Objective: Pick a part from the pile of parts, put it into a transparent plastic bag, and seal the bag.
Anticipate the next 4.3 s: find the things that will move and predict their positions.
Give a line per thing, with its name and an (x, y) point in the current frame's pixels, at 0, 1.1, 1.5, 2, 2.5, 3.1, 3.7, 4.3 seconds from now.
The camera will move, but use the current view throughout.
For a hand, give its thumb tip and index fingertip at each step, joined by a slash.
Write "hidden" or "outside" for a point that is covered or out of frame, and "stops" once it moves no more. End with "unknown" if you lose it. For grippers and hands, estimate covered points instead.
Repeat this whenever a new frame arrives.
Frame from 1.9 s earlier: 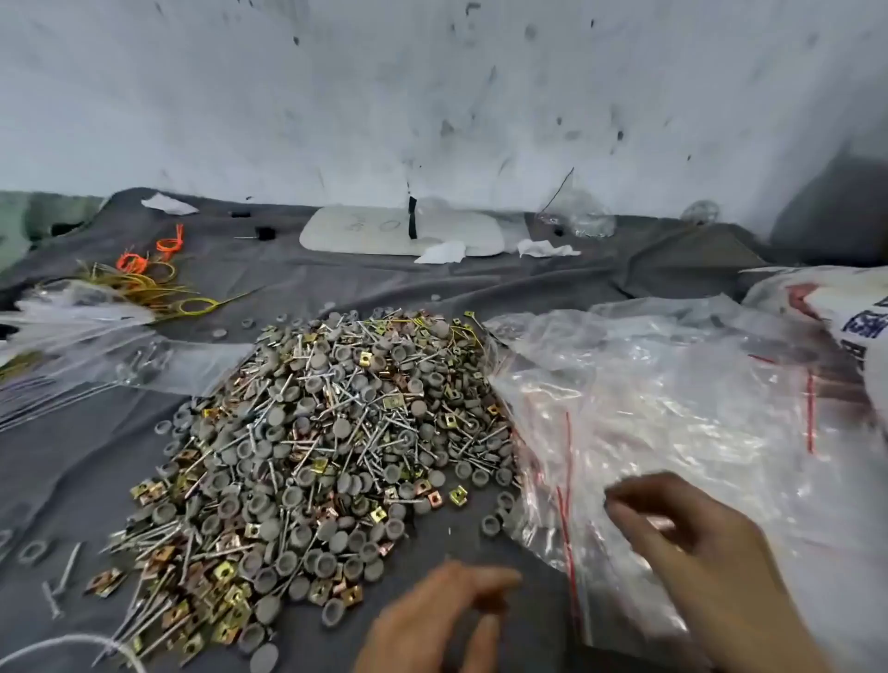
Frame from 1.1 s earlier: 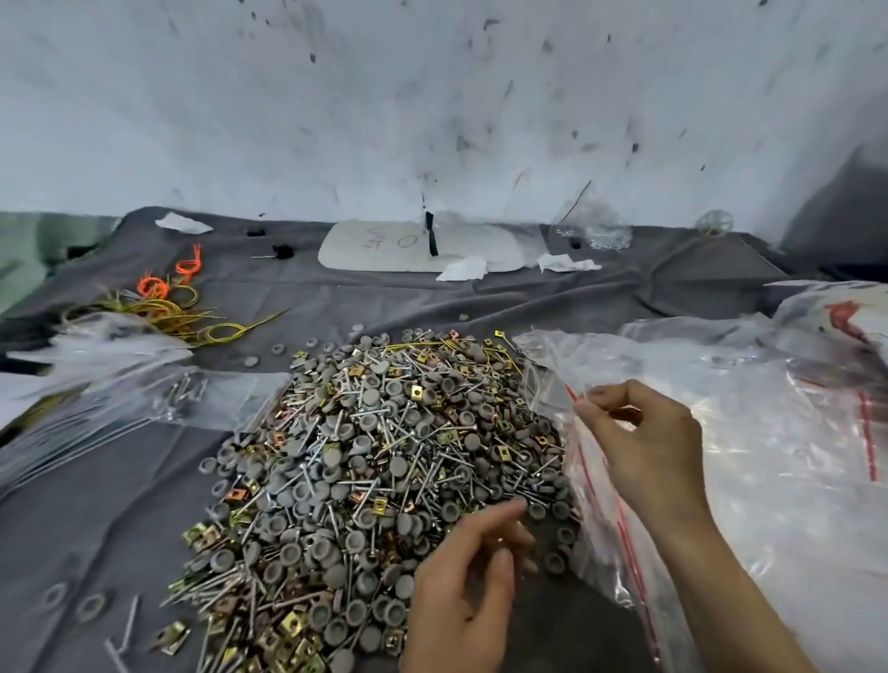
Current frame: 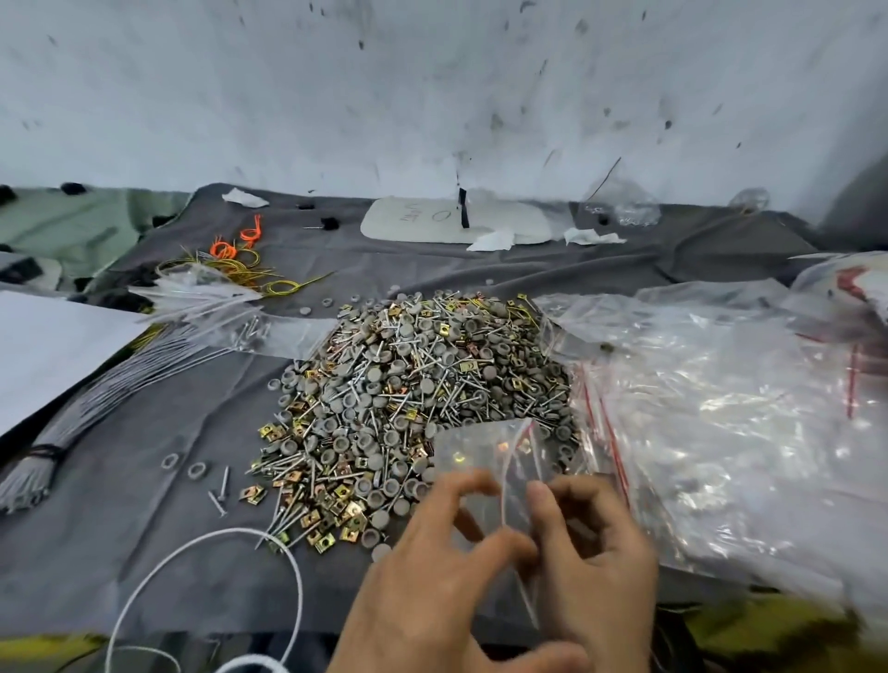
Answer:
clear zip bag with red strip: (488, 486) (422, 443) (439, 440) (456, 503) (457, 493) (469, 467) (467, 468) (474, 462)
silver screw: hidden hidden (479, 440) (429, 614) (435, 587) (440, 562) (443, 562) (445, 551)
left hand: outside/(552, 563) (469, 524)/(469, 507) (458, 507)/(465, 500) (394, 430)/(398, 458) (395, 425)/(409, 436) (406, 417)/(417, 432) (407, 411)/(412, 428) (422, 411)/(421, 428)
right hand: (521, 485)/(530, 495) (517, 416)/(513, 406) (483, 442)/(485, 427) (479, 378)/(467, 382) (500, 335)/(498, 330) (502, 320)/(493, 313) (490, 346)/(487, 341) (467, 323)/(460, 319)

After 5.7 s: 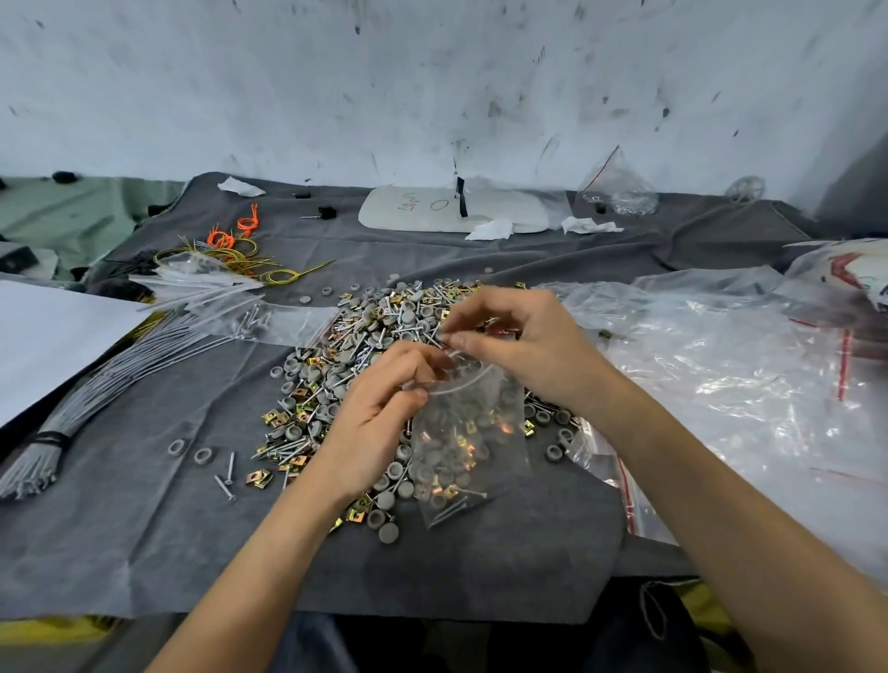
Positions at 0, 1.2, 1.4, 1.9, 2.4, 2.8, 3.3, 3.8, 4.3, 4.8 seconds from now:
clear zip bag with red strip: (469, 437) (440, 429) (449, 429) (450, 424) (446, 427) (461, 419) (454, 420) (474, 425) (462, 417) (477, 424)
silver screw: hidden (459, 281) (448, 325) hidden hidden hidden hidden hidden hidden hidden
gray round plastic cap: (554, 452) (554, 452) (554, 452) (554, 452) (554, 452) (554, 452) (554, 452) (554, 452) (549, 452) (515, 323)
left hand: (425, 387)/(427, 405) (388, 384)/(388, 396) (398, 382)/(403, 394) (394, 381)/(402, 393) (393, 383)/(399, 396) (415, 377)/(417, 395) (406, 377)/(410, 392) (435, 381)/(433, 396) (421, 375)/(417, 393) (444, 382)/(445, 392)
right hand: (450, 340)/(440, 328) (468, 291)/(468, 284) (457, 320)/(448, 316) (478, 354)/(472, 348) (492, 303)/(490, 295) (471, 296)/(464, 287) (507, 396)/(506, 391) (473, 339)/(467, 317) (548, 452)/(541, 441) (497, 334)/(501, 314)

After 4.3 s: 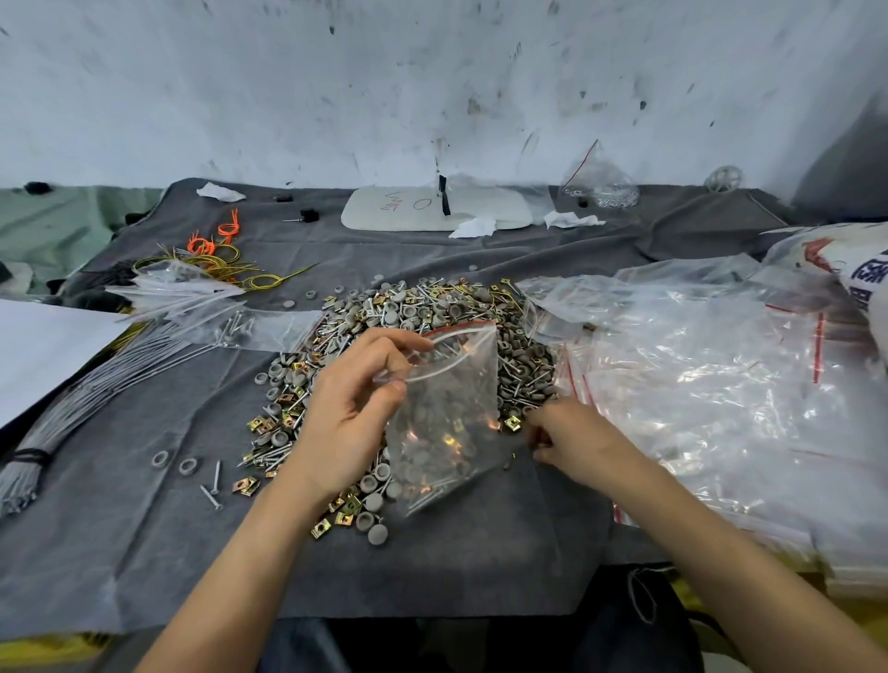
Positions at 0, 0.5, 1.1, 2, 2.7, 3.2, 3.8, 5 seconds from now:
gray round plastic cap: (536, 447) (486, 321) hidden hidden hidden hidden hidden hidden
gray round plastic cap: hidden hidden hidden (527, 409) (471, 320) hidden hidden hidden
left hand: (401, 376)/(399, 394) (424, 382)/(426, 392) (412, 377)/(410, 391) (411, 380)/(407, 394) (418, 380)/(416, 395) (397, 384)/(394, 398) (408, 385)/(408, 399) (403, 383)/(404, 396)
right hand: (535, 446)/(529, 436) (474, 332)/(477, 312) (550, 426)/(547, 416) (527, 407)/(519, 400) (461, 319)/(460, 306) (473, 432)/(474, 425) (486, 291)/(495, 279) (488, 294)/(505, 284)

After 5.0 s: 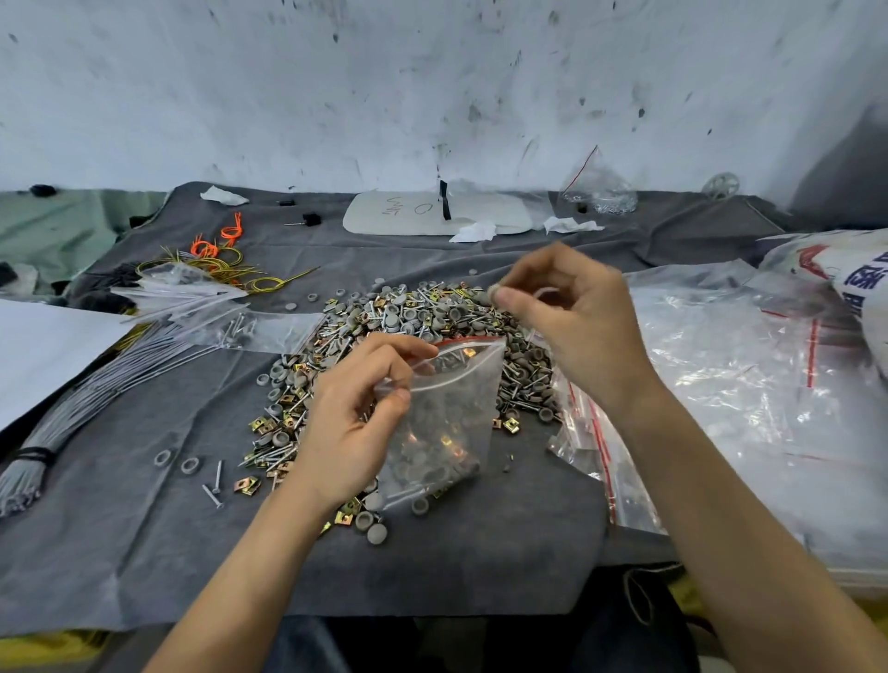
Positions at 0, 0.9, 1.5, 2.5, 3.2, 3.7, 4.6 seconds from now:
brass square clip nut: (511, 425) (507, 419) (479, 368) (444, 379) (451, 392) (445, 380) (449, 379)
left hand: (403, 383)/(404, 396) (393, 381)/(392, 397) (421, 370)/(440, 350) (445, 389)/(441, 371) (444, 394)/(452, 374) (436, 385)/(439, 370) (439, 383)/(440, 379)
right hand: (486, 297)/(503, 288) (506, 423)/(502, 412) (480, 378)/(480, 368) (471, 370)/(469, 360) (450, 396)/(444, 398) (443, 395)/(445, 381) (452, 391)/(449, 384)

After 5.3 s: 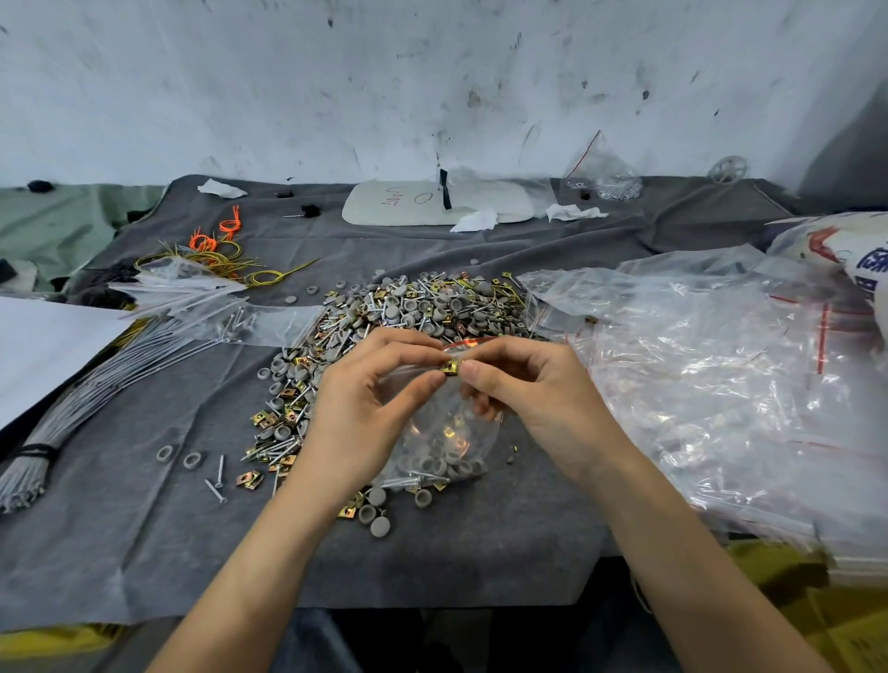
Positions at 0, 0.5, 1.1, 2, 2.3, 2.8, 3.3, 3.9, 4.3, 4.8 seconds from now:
left hand: (442, 374)/(449, 358) (443, 375)/(447, 363) (445, 383)/(451, 371) (449, 372)/(454, 379) (445, 380)/(449, 361) (443, 381)/(448, 366) (436, 376)/(449, 355) (441, 368)/(448, 353) (441, 371)/(449, 362) (428, 368)/(436, 374)
right hand: (458, 370)/(452, 367) (454, 374)/(455, 365) (455, 375)/(458, 370) (457, 379)/(438, 354) (456, 381)/(453, 363) (454, 384)/(454, 369) (457, 377)/(462, 373) (450, 369)/(459, 364) (451, 368)/(463, 365) (450, 370)/(452, 358)

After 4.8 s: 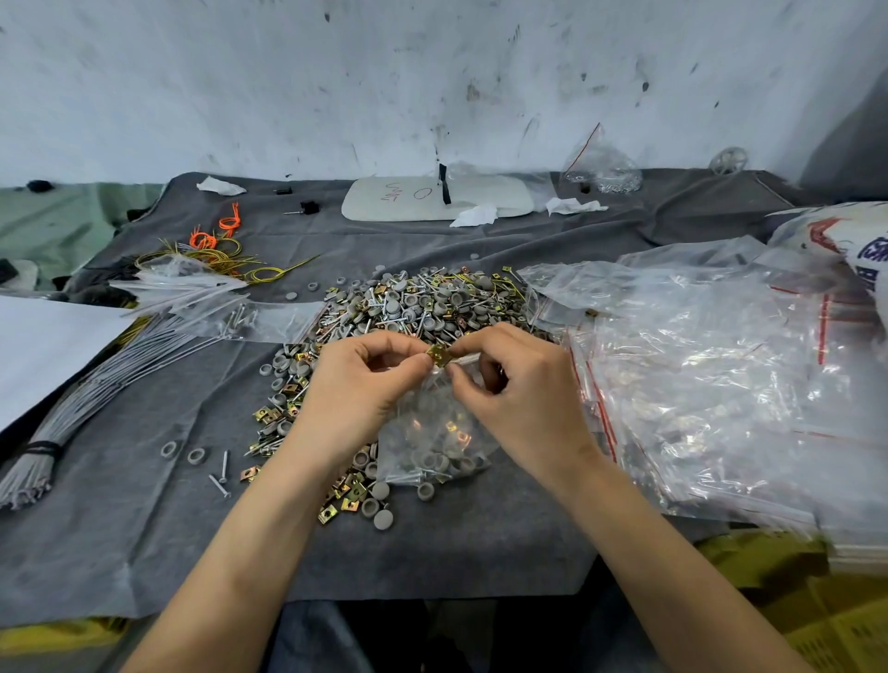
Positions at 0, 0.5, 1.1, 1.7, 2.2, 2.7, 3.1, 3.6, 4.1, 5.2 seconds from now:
clear zip bag with red strip: (436, 426) (434, 430) (435, 432) (434, 433) (437, 437) (447, 432) (449, 436) (459, 445) (461, 448) (460, 457)
brass square clip nut: (440, 355) (438, 359) (450, 356) (449, 349) (458, 356) (468, 364) (464, 375) (467, 376) (459, 375) (459, 382)
left hand: (429, 361)/(437, 367) (427, 363)/(438, 363) (439, 357)/(446, 372) (439, 348)/(432, 377) (460, 353)/(446, 400) (459, 365)/(476, 355) (452, 375)/(461, 369) (449, 376)/(464, 371) (453, 362)/(455, 354) (447, 390)/(466, 382)
right hand: (451, 364)/(453, 352) (436, 373)/(439, 351) (437, 361)/(435, 351) (433, 373)/(435, 338) (441, 381)/(438, 347) (470, 379)/(479, 344) (467, 391)/(469, 366) (470, 391)/(467, 373) (452, 389)/(463, 372) (463, 399)/(459, 390)

